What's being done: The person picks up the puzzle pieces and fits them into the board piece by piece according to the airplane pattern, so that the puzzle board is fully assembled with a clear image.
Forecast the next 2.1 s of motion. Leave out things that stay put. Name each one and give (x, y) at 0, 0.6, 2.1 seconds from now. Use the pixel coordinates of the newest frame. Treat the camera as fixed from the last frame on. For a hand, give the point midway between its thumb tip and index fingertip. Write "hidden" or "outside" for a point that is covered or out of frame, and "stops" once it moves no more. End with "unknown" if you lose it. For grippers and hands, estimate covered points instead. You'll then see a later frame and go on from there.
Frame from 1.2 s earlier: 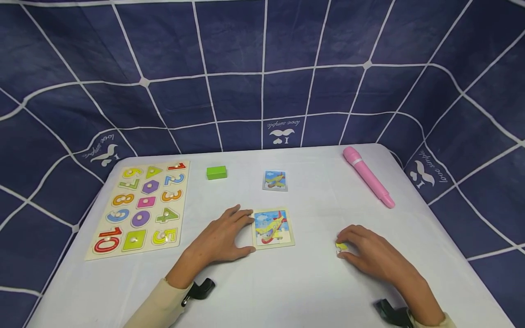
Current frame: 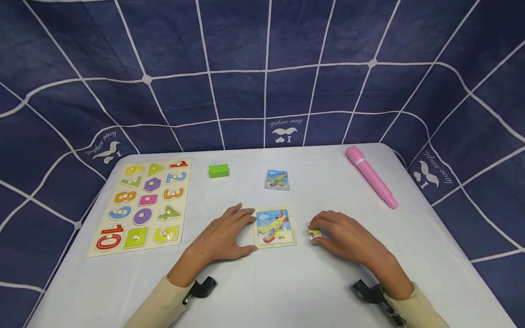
small yellow puzzle piece: (315, 233) (302, 229) (286, 234)
right hand: (310, 241) (298, 237) (280, 241)

